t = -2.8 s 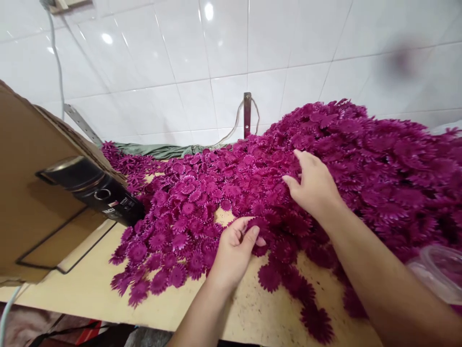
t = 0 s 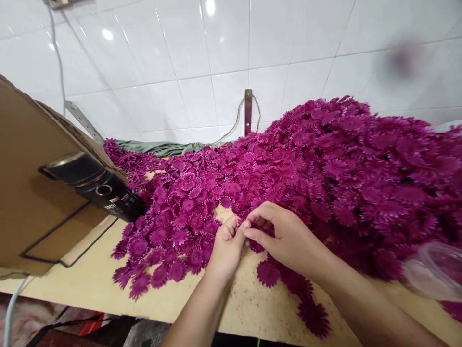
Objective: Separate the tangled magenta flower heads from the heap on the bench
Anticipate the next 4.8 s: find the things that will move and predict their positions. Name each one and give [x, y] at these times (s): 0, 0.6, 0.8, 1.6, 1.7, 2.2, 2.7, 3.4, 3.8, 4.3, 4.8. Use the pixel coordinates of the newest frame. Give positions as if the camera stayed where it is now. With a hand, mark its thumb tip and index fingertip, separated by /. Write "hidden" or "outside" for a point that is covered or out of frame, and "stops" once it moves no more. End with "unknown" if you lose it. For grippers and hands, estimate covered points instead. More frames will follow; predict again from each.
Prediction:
small stack of magenta flower heads: [247, 224] [247, 227] [247, 225] [252, 220] [259, 223] [277, 227] [282, 232] [275, 251] [270, 239] [263, 216] [275, 225]
left hand: [255, 220]/[246, 235] [252, 228]/[248, 235] [253, 223]/[247, 237] [255, 225]/[254, 210] [257, 223]/[261, 222] [274, 227]/[272, 234] [284, 235]/[276, 226] [281, 249]/[270, 247] [272, 238]/[264, 231] [256, 215]/[256, 215] [279, 224]/[271, 227]
right hand: [248, 228]/[246, 227] [305, 159]/[304, 154] [280, 182]/[276, 177] [278, 208]/[277, 218] [279, 215]/[278, 226] [286, 233]/[284, 252] [286, 238]/[292, 254] [275, 268]/[296, 290] [275, 254]/[272, 235] [297, 236]/[294, 226] [270, 233]/[272, 232]

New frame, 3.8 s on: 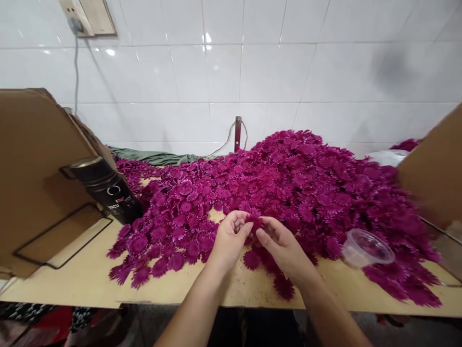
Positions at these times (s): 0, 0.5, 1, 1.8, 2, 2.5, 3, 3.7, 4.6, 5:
small stack of magenta flower heads: [254, 223] [250, 211] [258, 217] hidden hidden hidden hidden hidden hidden hidden
magenta flower head: [252, 259] [252, 259] [252, 259] [252, 259] [252, 259] [236, 237] hidden hidden hidden hidden
small cluster of magenta flower heads: hidden hidden hidden hidden hidden hidden hidden [233, 188] [249, 206] [247, 208]
left hand: [255, 221]/[250, 218] [244, 211]/[244, 210] [261, 217]/[255, 219] [208, 198]/[211, 191] [202, 187]/[206, 184] [240, 195]/[244, 186] [210, 192]/[211, 188] [227, 184]/[223, 195] [246, 209]/[246, 202] [244, 212]/[245, 206]
right hand: [257, 229]/[255, 221] [272, 224]/[271, 219] [254, 223]/[255, 223] [279, 212]/[275, 210] [278, 216]/[274, 214] [234, 263]/[231, 248] [266, 233]/[256, 223] [256, 197]/[257, 192] [255, 209]/[252, 202] [248, 211]/[244, 207]

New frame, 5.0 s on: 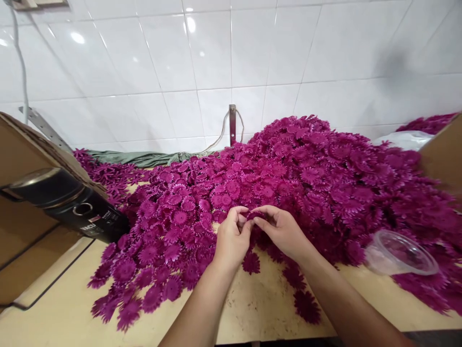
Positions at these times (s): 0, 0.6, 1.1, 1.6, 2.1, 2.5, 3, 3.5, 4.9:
small cluster of magenta flower heads: [252, 216] [253, 221] [256, 218] [222, 187] hidden hidden hidden hidden hidden
small stack of magenta flower heads: hidden hidden hidden hidden [253, 206] [287, 223] [282, 218] [283, 221] [264, 237]
left hand: [249, 221]/[249, 212] [259, 225]/[256, 214] [250, 214]/[250, 219] [228, 182]/[220, 186] [262, 210]/[256, 206] [289, 227]/[287, 219] [276, 214]/[276, 213] [279, 214]/[284, 214] [269, 233]/[261, 250]
right hand: [254, 220]/[248, 215] [260, 209]/[265, 223] [252, 223]/[254, 230] [285, 259]/[279, 263] [298, 224]/[298, 234] [291, 212]/[292, 227] [282, 223]/[279, 225] [279, 228]/[272, 232] [276, 224]/[271, 230]

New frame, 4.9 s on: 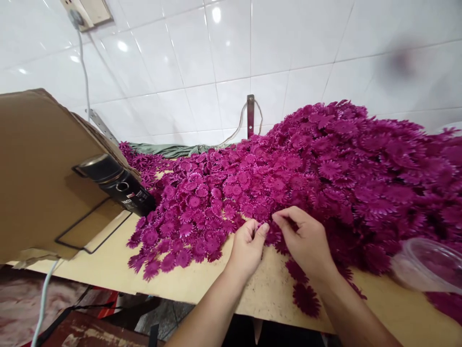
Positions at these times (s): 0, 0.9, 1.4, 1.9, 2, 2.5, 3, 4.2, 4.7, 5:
small stack of magenta flower heads: [266, 226] [256, 225] [245, 227] [262, 238] [256, 242] [249, 224] [247, 229] [250, 223] [252, 228] [250, 223]
left hand: [270, 222]/[262, 238] [258, 224]/[260, 236] [248, 218]/[243, 232] [266, 233]/[260, 244] [264, 233]/[260, 240] [248, 214]/[252, 229] [251, 224]/[248, 234] [249, 217]/[245, 235] [260, 227]/[257, 230] [249, 216]/[248, 234]
right hand: [279, 215]/[274, 220] [261, 225]/[254, 222] [271, 194]/[272, 177] [282, 191]/[282, 193] [290, 184]/[291, 179] [251, 230]/[247, 225] [280, 187]/[281, 173] [249, 231]/[246, 228] [279, 187]/[284, 168] [253, 232]/[245, 223]

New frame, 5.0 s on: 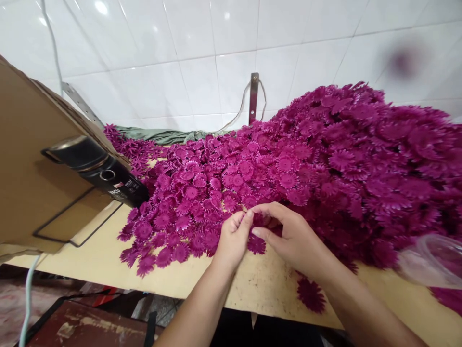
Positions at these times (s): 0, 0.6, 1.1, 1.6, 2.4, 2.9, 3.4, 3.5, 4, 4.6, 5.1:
small stack of magenta flower heads: [255, 218] [256, 221] [262, 219] [257, 218] [257, 231] [263, 227] [258, 229] [259, 225] [265, 227] [259, 224] [258, 225]
left hand: [255, 210]/[252, 229] [263, 218]/[261, 221] [266, 221]/[260, 230] [261, 218]/[257, 227] [263, 225]/[256, 232] [266, 223]/[258, 236] [266, 223]/[258, 231] [264, 220]/[255, 233] [270, 229]/[261, 239] [261, 222]/[259, 231] [259, 218]/[249, 237]
right hand: [259, 227]/[250, 218] [280, 187]/[278, 163] [272, 202]/[267, 209] [259, 220]/[253, 215] [295, 175]/[293, 159] [271, 218]/[265, 220] [281, 204]/[273, 193] [263, 228]/[257, 224] [282, 202]/[281, 207] [259, 230]/[256, 227] [255, 234]/[252, 232]

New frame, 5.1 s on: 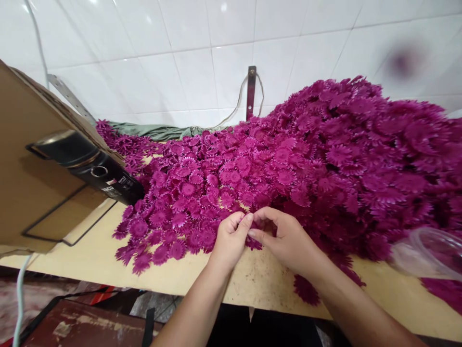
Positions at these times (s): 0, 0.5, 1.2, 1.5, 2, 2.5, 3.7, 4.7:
small stack of magenta flower heads: [255, 221] [250, 230] [258, 220] [250, 221] [254, 217] [254, 217] [250, 229] [240, 228]
left hand: [255, 213]/[246, 233] [253, 220]/[247, 234] [257, 216]/[247, 232] [255, 217]/[248, 222] [255, 216]/[247, 230] [255, 214]/[245, 229] [250, 217]/[244, 231] [240, 215]/[229, 236]
right hand: [252, 230]/[249, 228] [295, 178]/[289, 183] [264, 200]/[262, 204] [299, 169]/[299, 157] [260, 209]/[258, 212] [255, 216]/[252, 214] [302, 173]/[297, 176] [299, 170]/[299, 173]

